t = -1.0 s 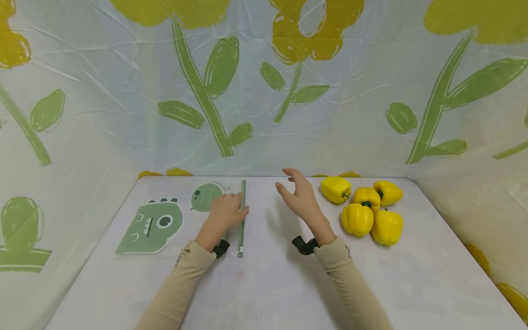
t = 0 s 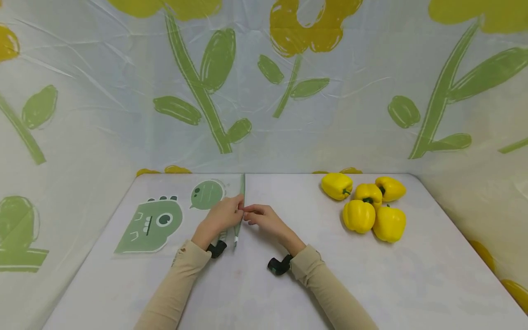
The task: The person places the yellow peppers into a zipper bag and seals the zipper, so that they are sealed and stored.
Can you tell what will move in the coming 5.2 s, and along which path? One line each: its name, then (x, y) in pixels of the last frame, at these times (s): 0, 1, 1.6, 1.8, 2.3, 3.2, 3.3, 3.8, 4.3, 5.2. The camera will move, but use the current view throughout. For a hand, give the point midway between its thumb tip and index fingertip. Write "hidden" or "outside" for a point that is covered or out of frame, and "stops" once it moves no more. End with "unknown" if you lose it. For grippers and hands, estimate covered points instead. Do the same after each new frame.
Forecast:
yellow bell pepper: (337, 186) (337, 186) (337, 186) (337, 186) (327, 185) (313, 186) (312, 183) (292, 168) (258, 182) (243, 194)
left hand: (240, 213) (240, 224) (240, 223) (240, 222) (240, 222) (240, 223) (240, 222) (240, 222) (241, 222) (245, 227)
right hand: (244, 214) (256, 205) (321, 170) (334, 171) (330, 180) (317, 185) (316, 182) (295, 167) (262, 183) (245, 197)

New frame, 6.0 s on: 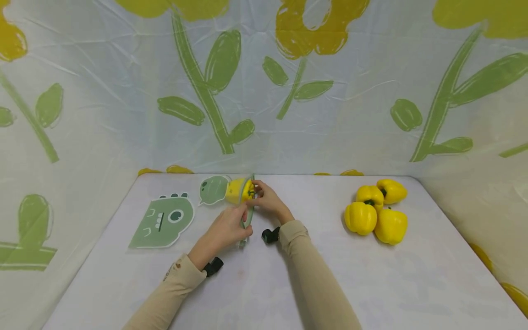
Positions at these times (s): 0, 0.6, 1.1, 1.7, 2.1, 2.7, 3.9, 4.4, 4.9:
yellow bell pepper: (240, 191) (236, 189) (234, 192) (238, 188) (231, 185) stops
yellow bell pepper: (361, 217) (361, 217) (361, 217) (361, 217) (361, 217) (361, 217) (352, 219) (334, 192) (312, 168)
right hand: (249, 192) (245, 191) (245, 192) (247, 192) (256, 192) (337, 180) (350, 209) (337, 184) (316, 163)

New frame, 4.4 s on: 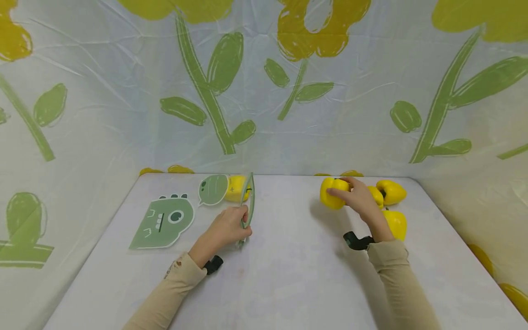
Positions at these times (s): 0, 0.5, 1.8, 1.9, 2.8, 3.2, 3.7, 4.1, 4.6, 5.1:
yellow bell pepper: (334, 192) (313, 169) (253, 199) (251, 199) (246, 195) (249, 193) (243, 191) (239, 190) (237, 188) (236, 187)
right hand: (337, 185) (316, 163) (256, 199) (254, 200) (250, 198) (251, 194) (250, 192) (248, 191) (247, 195) (258, 192)

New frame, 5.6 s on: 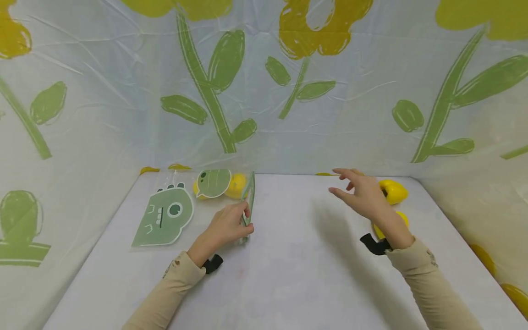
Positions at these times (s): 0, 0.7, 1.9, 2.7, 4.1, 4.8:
yellow bell pepper: (394, 224) (388, 227) (374, 187) (313, 156) (249, 201) (247, 204)
right hand: (335, 181) (395, 219) (380, 177) (320, 151) (255, 201) (263, 202)

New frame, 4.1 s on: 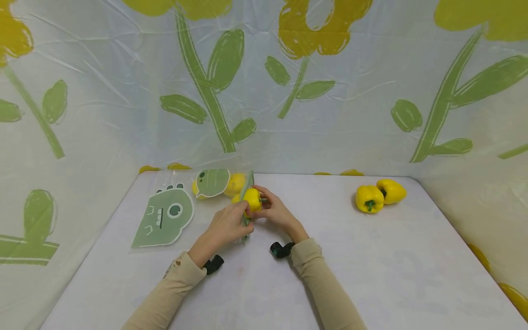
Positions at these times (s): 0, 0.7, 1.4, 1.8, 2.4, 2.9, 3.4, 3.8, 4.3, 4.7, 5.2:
yellow bell pepper: (248, 201) (247, 203) (235, 202) (233, 201) (231, 201) (225, 200) stops
yellow bell pepper: (370, 199) (370, 199) (370, 199) (370, 199) (370, 199) (370, 199) (370, 199) (370, 199) (367, 197) (361, 196) (345, 190)
right hand: (254, 200) (263, 201) (252, 207) (253, 206) (255, 210) (260, 203) (330, 176) (384, 182) (372, 191) (365, 194) (348, 187)

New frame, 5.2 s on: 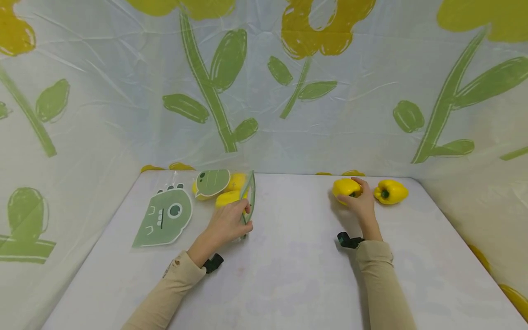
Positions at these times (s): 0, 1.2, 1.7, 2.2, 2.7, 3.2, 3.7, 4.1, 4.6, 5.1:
yellow bell pepper: (346, 191) (268, 196) (259, 203) (253, 205) (252, 205) (238, 202) stops
right hand: (350, 187) (270, 195) (262, 202) (257, 204) (267, 209) (253, 208) (251, 210) (258, 203) (315, 176) (392, 173)

